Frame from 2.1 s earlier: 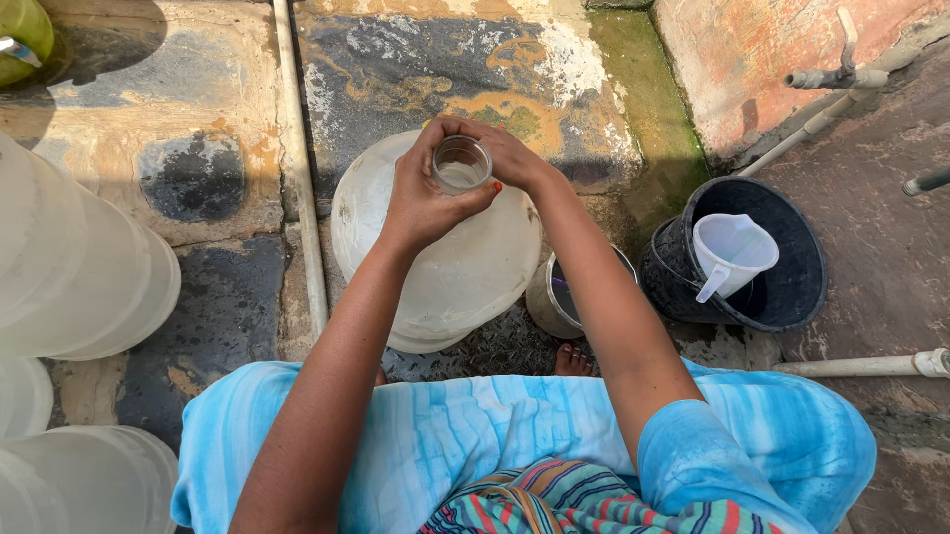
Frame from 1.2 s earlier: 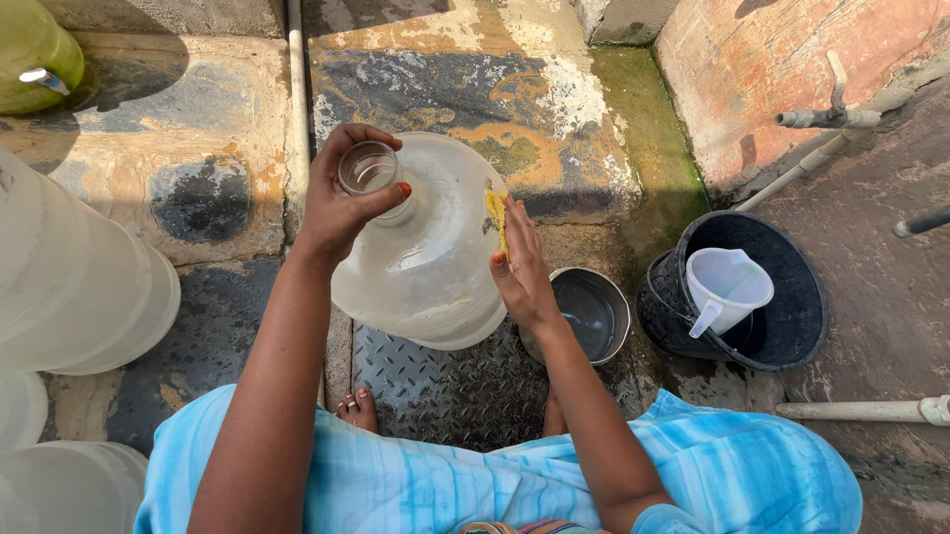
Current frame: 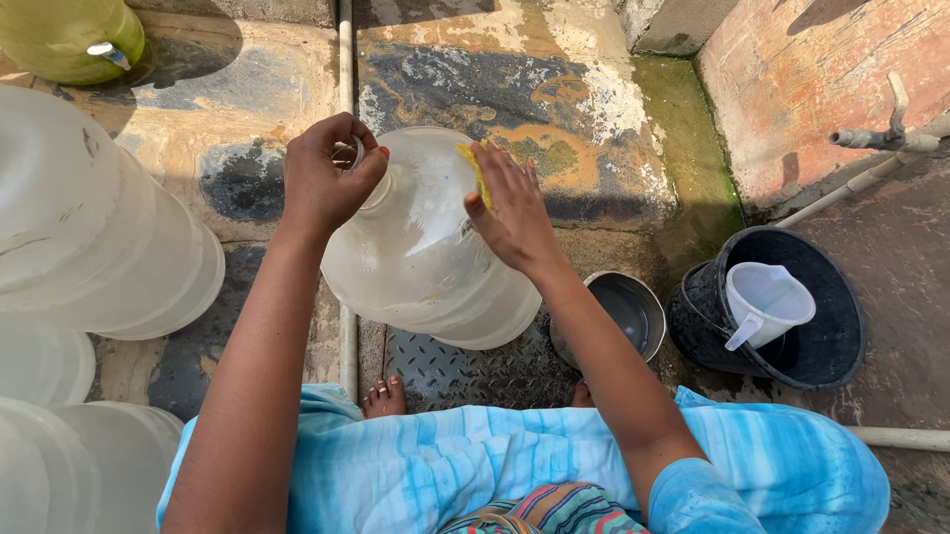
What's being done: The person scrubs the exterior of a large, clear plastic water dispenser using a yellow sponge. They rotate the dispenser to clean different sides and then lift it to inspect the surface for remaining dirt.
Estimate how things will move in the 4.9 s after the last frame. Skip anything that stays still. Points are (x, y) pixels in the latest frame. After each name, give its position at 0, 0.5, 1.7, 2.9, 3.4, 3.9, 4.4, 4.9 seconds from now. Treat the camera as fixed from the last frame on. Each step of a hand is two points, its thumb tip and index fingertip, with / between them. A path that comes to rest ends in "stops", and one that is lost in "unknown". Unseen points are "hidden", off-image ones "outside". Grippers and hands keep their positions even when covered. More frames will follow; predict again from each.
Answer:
large clear plastic water jug: (427, 237) (416, 234) (417, 216) (385, 224) (382, 228) (380, 223) (379, 218) (402, 208)
yellow sponge: (477, 172) (485, 193) (507, 217) (516, 233) (498, 236) (477, 239) (471, 222) (483, 189)
left hand: (382, 155)/(370, 158) (368, 148)/(357, 150) (340, 138)/(330, 132) (286, 158)/(262, 151) (270, 164)/(248, 159) (260, 164)/(242, 151) (249, 159)/(234, 145) (311, 160)/(274, 146)
right hand: (467, 202)/(479, 146) (484, 244)/(493, 176) (499, 254)/(517, 207) (511, 247)/(517, 222) (550, 267)/(499, 278) (476, 267)/(487, 230) (468, 275)/(476, 231) (505, 202)/(488, 182)

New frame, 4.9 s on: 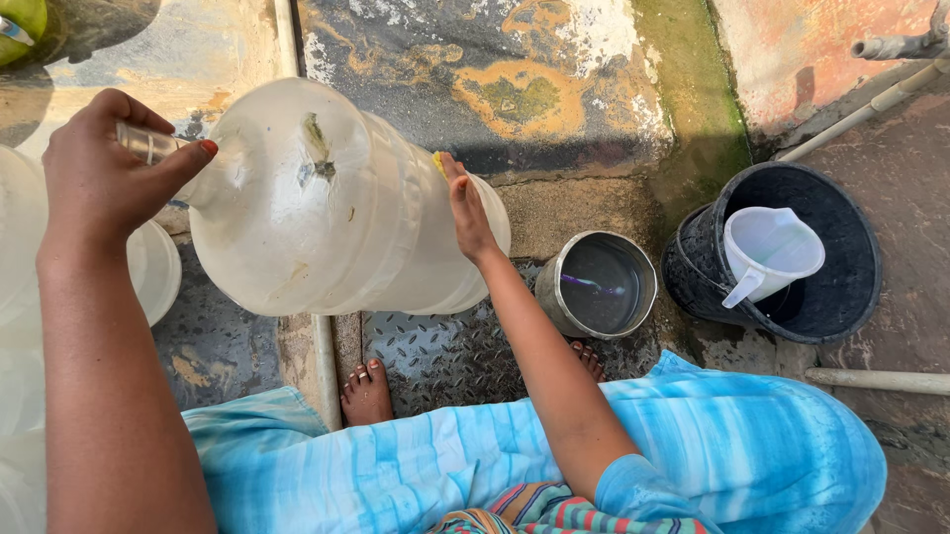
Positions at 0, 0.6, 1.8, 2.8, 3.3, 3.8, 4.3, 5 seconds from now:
large clear plastic water jug: (338, 202) (335, 204) (307, 237) (336, 220) (323, 220) (336, 223) (335, 214) (348, 213)
yellow sponge: (439, 165) (375, 143) (264, 122) (416, 218) (505, 237) (493, 221) (519, 226) (499, 203)
left hand: (207, 159)/(157, 146) (202, 148)/(164, 140) (226, 158)/(174, 139) (180, 153)/(145, 151) (147, 156)/(118, 152) (154, 164)/(123, 158) (150, 160)/(119, 156) (166, 163)/(118, 171)
right hand: (464, 182)/(448, 154) (391, 184)/(387, 124) (257, 231)/(270, 112) (405, 293)/(410, 211) (532, 230)/(500, 228) (479, 227)/(493, 201) (526, 229)/(519, 217) (486, 228)/(500, 199)

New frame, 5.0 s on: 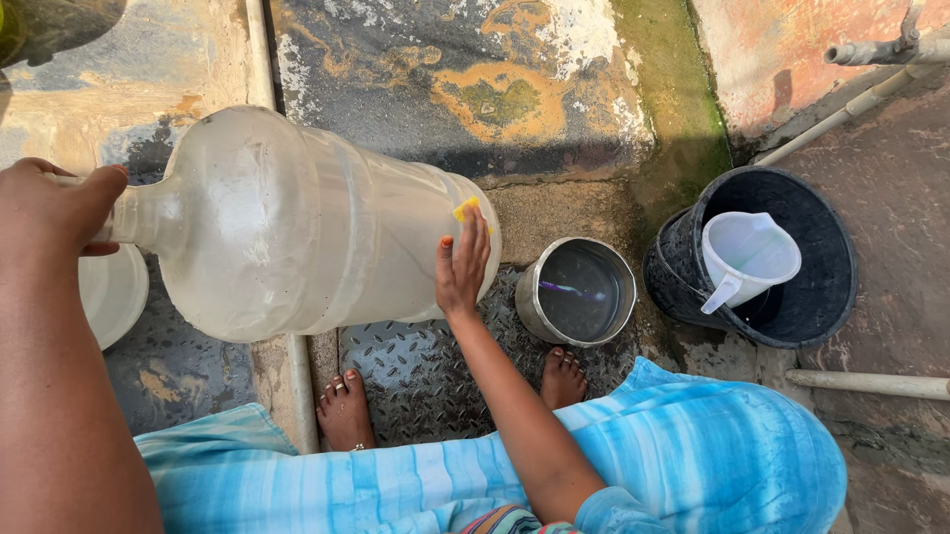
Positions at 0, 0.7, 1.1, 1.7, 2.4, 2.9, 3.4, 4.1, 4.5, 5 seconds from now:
large clear plastic water jug: (315, 224) (320, 225) (319, 239) (308, 252) (305, 252) (312, 232) (317, 220) (322, 218) (309, 219) (307, 214)
yellow sponge: (468, 211) (377, 221) (361, 154) (295, 157) (231, 250) (431, 229) (488, 219) (496, 231) (459, 228) (395, 224)
left hand: (116, 179)/(65, 188) (116, 162)/(85, 175) (162, 186)/(115, 178) (172, 179)/(125, 175) (167, 182)/(126, 182) (178, 174)/(127, 168) (153, 178)/(113, 176) (148, 181)/(111, 183) (118, 178)/(81, 178) (134, 180)/(83, 179)
right hand: (453, 238)/(470, 206) (362, 304)/(381, 218) (392, 150)/(371, 134) (301, 172)/(299, 121) (201, 385)/(205, 255) (396, 277)/(436, 209) (468, 243)/(493, 209) (482, 257)/(504, 229) (529, 243)/(481, 238) (379, 295)/(403, 223)

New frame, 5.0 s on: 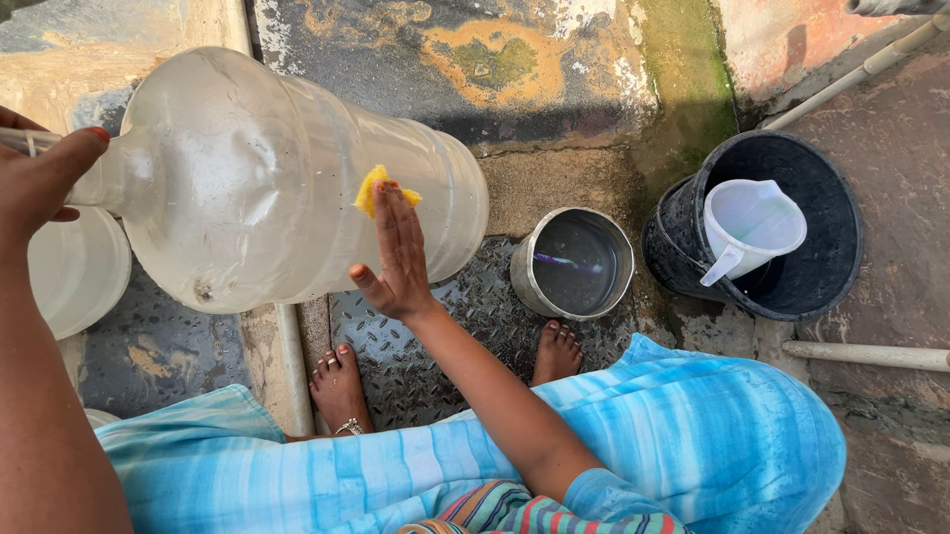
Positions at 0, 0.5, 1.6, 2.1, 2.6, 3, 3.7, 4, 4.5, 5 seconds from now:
large clear plastic water jug: (291, 182) (295, 183) (265, 194) (258, 199) (257, 210) (259, 194) (275, 187) stops
yellow sponge: (382, 193) (475, 205) (301, 117) (275, 163) (196, 272) (198, 298) (297, 234) (452, 189) (425, 193) (410, 190)
left hand: (100, 142)/(43, 140) (108, 139)/(48, 133) (116, 131)/(91, 130) (137, 139)/(88, 114) (131, 147)/(98, 137) (105, 128)/(62, 123) (116, 123)/(67, 114) (99, 134)/(66, 127) (86, 148)/(46, 141) (67, 146)/(37, 142)
right hand: (364, 269)/(391, 192) (448, 214)/(472, 184) (322, 173)/(313, 96) (247, 254)/(250, 159) (176, 392)/(155, 270) (190, 416)/(151, 312) (275, 338)/(285, 242) (432, 210)/(456, 171) (388, 241)/(422, 179) (507, 216)/(453, 218)

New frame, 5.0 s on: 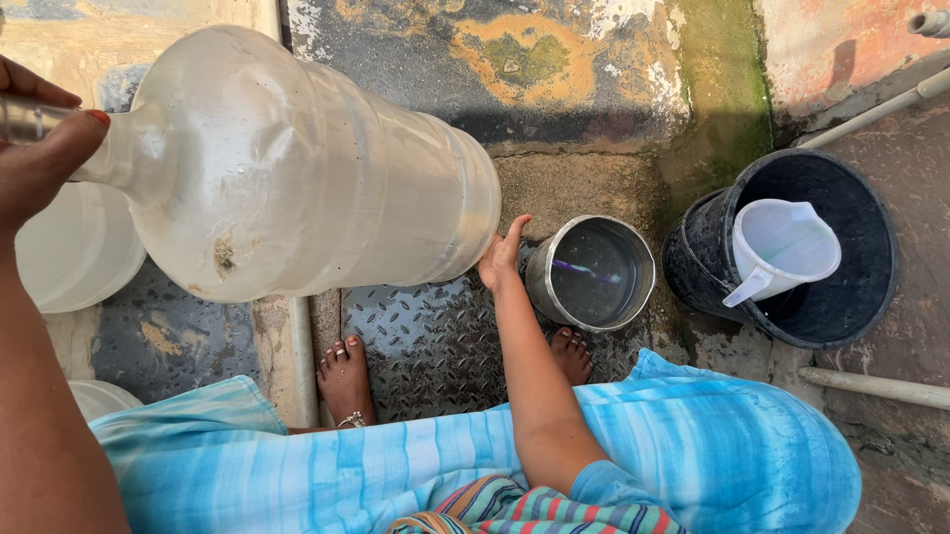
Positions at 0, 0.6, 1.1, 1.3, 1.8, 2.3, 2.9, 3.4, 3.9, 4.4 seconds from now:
large clear plastic water jug: (301, 171) (307, 176) (302, 175) (304, 178) (316, 181) (312, 180) (303, 179) (313, 186) (288, 198) (291, 187)
yellow sponge: (438, 186) (419, 181) (418, 186) (418, 189) (416, 194) (422, 196) (350, 165) (289, 111) (243, 76) (285, 187)
left hand: (95, 121)/(67, 116) (100, 113)/(57, 109) (91, 108)/(46, 105) (100, 108)/(48, 105) (100, 109)/(46, 104) (93, 105)/(53, 94) (134, 91)/(97, 94) (150, 93)/(99, 85) (157, 108)/(109, 95) (156, 110)/(108, 95)
right hand: (530, 215)/(474, 213) (406, 241)/(415, 171) (521, 219)/(504, 213) (527, 233)/(479, 227) (422, 237)/(435, 185) (387, 261)/(422, 189) (316, 261)/(358, 156) (261, 173)/(307, 72) (200, 127)/(252, 32) (258, 301)/(257, 201)

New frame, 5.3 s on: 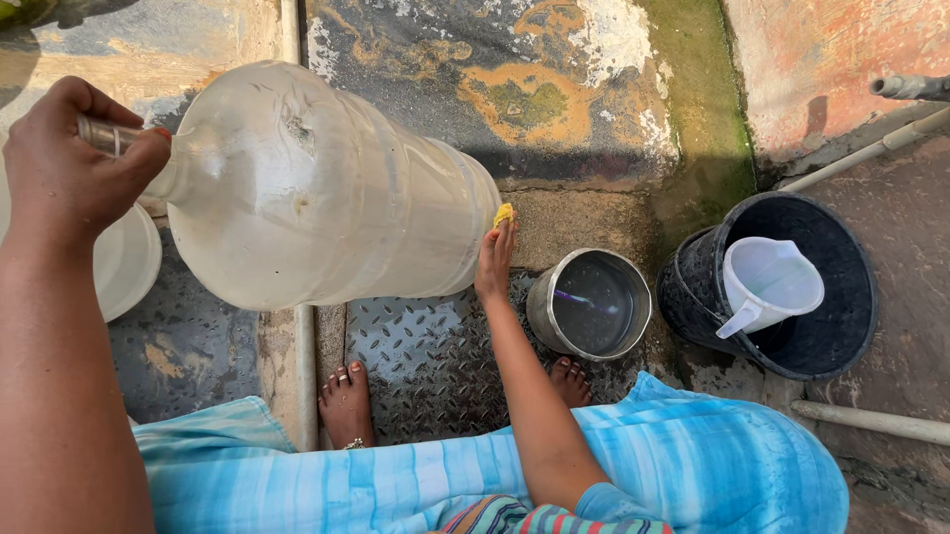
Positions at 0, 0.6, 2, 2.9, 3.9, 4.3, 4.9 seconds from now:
large clear plastic water jug: (322, 191) (306, 183) (305, 201) (315, 197) (315, 208) (311, 204) (322, 198)
yellow sponge: (503, 217) (501, 225) hidden (370, 214) (328, 161) (283, 293) (236, 266)
left hand: (155, 142)/(117, 137) (119, 149)/(98, 144) (132, 148)/(104, 145) (123, 131)/(79, 116) (192, 149)/(138, 120) (187, 140)/(121, 112) (208, 138)/(163, 129)
right hand: (487, 232)/(507, 209) (507, 239)/(496, 222) (535, 254)/(489, 242) (366, 315)/(374, 226) (323, 252)/(329, 152) (243, 407)/(231, 307) (207, 393)/(194, 276)

